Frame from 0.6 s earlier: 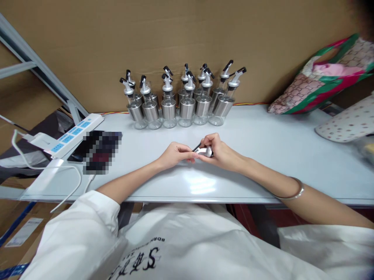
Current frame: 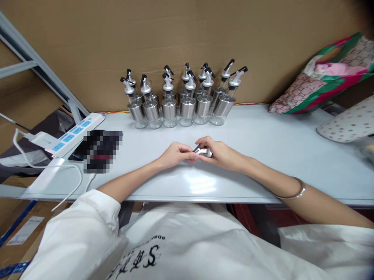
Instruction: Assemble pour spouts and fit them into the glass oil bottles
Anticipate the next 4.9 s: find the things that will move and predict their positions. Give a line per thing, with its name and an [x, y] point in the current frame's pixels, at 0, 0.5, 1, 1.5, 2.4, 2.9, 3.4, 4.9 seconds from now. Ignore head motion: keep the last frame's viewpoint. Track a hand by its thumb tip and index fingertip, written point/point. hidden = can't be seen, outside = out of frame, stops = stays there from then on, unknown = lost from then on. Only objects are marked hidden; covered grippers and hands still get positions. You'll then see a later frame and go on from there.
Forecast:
silver pour spout: [206, 152] [206, 152] [207, 149] [206, 151] [207, 148] [207, 152] [208, 155] [209, 161]
left hand: [203, 157]/[196, 162] [200, 157]/[195, 162] [202, 153]/[197, 160] [200, 151]/[198, 153] [198, 146]/[195, 148] [201, 152]/[196, 151] [203, 156]/[197, 156] [206, 164]/[200, 163]
right hand: [197, 157]/[195, 146] [197, 155]/[200, 151] [198, 153]/[196, 138] [198, 154]/[196, 145] [198, 152]/[198, 136] [197, 157]/[195, 139] [198, 160]/[194, 144] [200, 166]/[204, 159]

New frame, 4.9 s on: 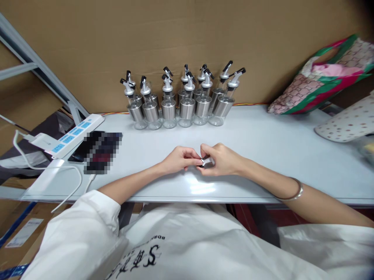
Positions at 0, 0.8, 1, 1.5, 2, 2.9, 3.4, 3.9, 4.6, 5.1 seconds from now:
silver pour spout: [208, 161] [210, 156] [209, 156] [206, 155] [208, 154] [216, 153] [219, 154] [222, 144] [235, 125] [216, 97]
black spout lever: hidden [200, 158] [200, 158] [199, 156] [200, 152] [209, 152] [212, 152] [215, 141] [234, 120] [227, 83]
steel-sleeved glass oil bottle: [151, 103] [151, 103] [151, 103] [151, 103] [151, 103] [151, 98] [151, 97] [148, 68] [198, 138] [191, 146]
left hand: [206, 164]/[199, 163] [202, 163]/[198, 161] [202, 164]/[198, 161] [200, 160]/[196, 157] [201, 148]/[195, 157] [138, 61]/[139, 48] [153, 89]/[148, 82] [143, 33]/[136, 9] [211, 112]/[194, 103] [202, 126]/[189, 117]
right hand: [200, 166]/[204, 159] [196, 166]/[199, 154] [194, 167]/[197, 152] [193, 160]/[198, 154] [196, 154]/[199, 153] [207, 152]/[213, 156] [209, 152]/[215, 155] [209, 142]/[214, 141] [242, 131]/[229, 137] [222, 96]/[237, 55]

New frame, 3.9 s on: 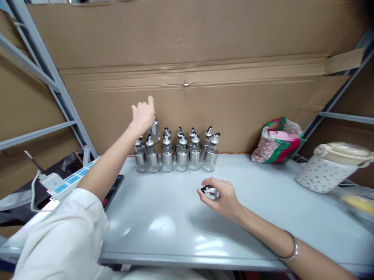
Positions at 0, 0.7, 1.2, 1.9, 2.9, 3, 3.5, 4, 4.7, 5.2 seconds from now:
silver pour spout: [211, 191] [217, 176] [200, 158] [191, 166] [192, 174] [192, 174] [191, 176] [188, 178] [150, 148] [153, 144]
black spout lever: [205, 188] [215, 172] [204, 151] [193, 156] hidden hidden hidden hidden [148, 143] [149, 141]
steel-sleeved glass oil bottle: [155, 128] [190, 185] [186, 192] [188, 195] [187, 198] [187, 199] [187, 199] [183, 201] [152, 167] [154, 159]
steel-sleeved glass oil bottle: [153, 159] [153, 159] [153, 159] [153, 159] [153, 159] [153, 159] [153, 159] [153, 159] [155, 156] [155, 150]
left hand: [154, 113]/[152, 103] [196, 168]/[184, 161] [193, 175]/[183, 167] [203, 185]/[198, 183] [191, 168]/[195, 182] [192, 169]/[195, 182] [190, 172]/[194, 180] [191, 174]/[194, 177] [149, 157]/[152, 146] [148, 147]/[155, 142]
right hand: [200, 189]/[204, 188] [221, 181]/[213, 186] [201, 158]/[203, 141] [181, 159]/[190, 161] [193, 165]/[187, 171] [192, 166]/[181, 169] [189, 166]/[178, 173] [185, 168]/[173, 160] [201, 155]/[198, 140] [212, 137]/[213, 131]

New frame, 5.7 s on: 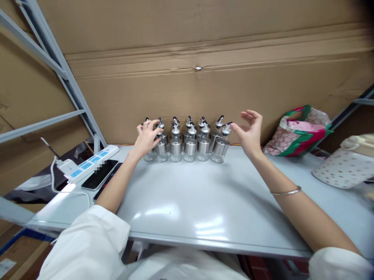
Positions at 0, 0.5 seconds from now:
right hand: [229, 125]/[244, 112] [226, 129]/[216, 135]

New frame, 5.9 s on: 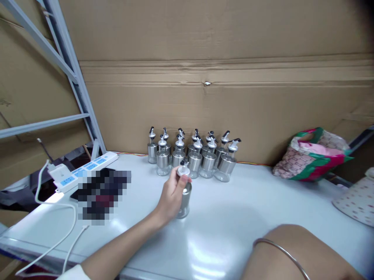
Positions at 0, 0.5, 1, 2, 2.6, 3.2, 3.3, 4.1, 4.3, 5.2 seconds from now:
steel-sleeved glass oil bottle: [183, 197] [193, 212] [192, 214] [157, 178] [149, 160] stops
silver pour spout: [183, 169] [197, 181] [197, 182] [231, 160] [218, 167] [200, 196] [196, 197] [191, 202] [194, 205] [191, 207]
black spout lever: [185, 162] [200, 173] [201, 176] [230, 145] [218, 153] [199, 184] [197, 186] [194, 194] [196, 196] [210, 192]
left hand: [184, 173]/[187, 173] [197, 186]/[200, 191] [200, 189]/[201, 193] [156, 157]/[156, 156] [153, 168]/[137, 152] [171, 176]/[159, 158] [198, 204]/[187, 173] [201, 209]/[196, 211] [205, 213]/[196, 215] [203, 217]/[186, 214]

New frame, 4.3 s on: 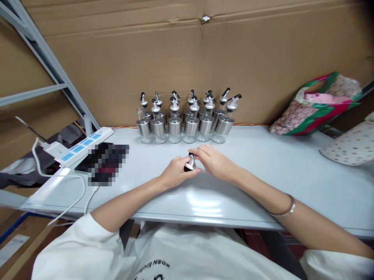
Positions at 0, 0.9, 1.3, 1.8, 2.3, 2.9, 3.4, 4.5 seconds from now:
black spout lever: [192, 155] [206, 153] [203, 154] [200, 149] stops
left hand: [200, 169]/[192, 172] [199, 173]/[184, 173] [198, 172]/[184, 174] [196, 171]/[186, 169] [199, 174]/[189, 168] [197, 169]/[191, 163] [196, 168]/[190, 162] [197, 177]/[184, 171]
right hand: [195, 158]/[186, 156] [212, 149]/[207, 150] [208, 152]/[203, 154] [206, 151]/[200, 151] [197, 157]/[198, 165] [208, 157]/[209, 159] [211, 160]/[212, 165] [197, 167]/[195, 163]

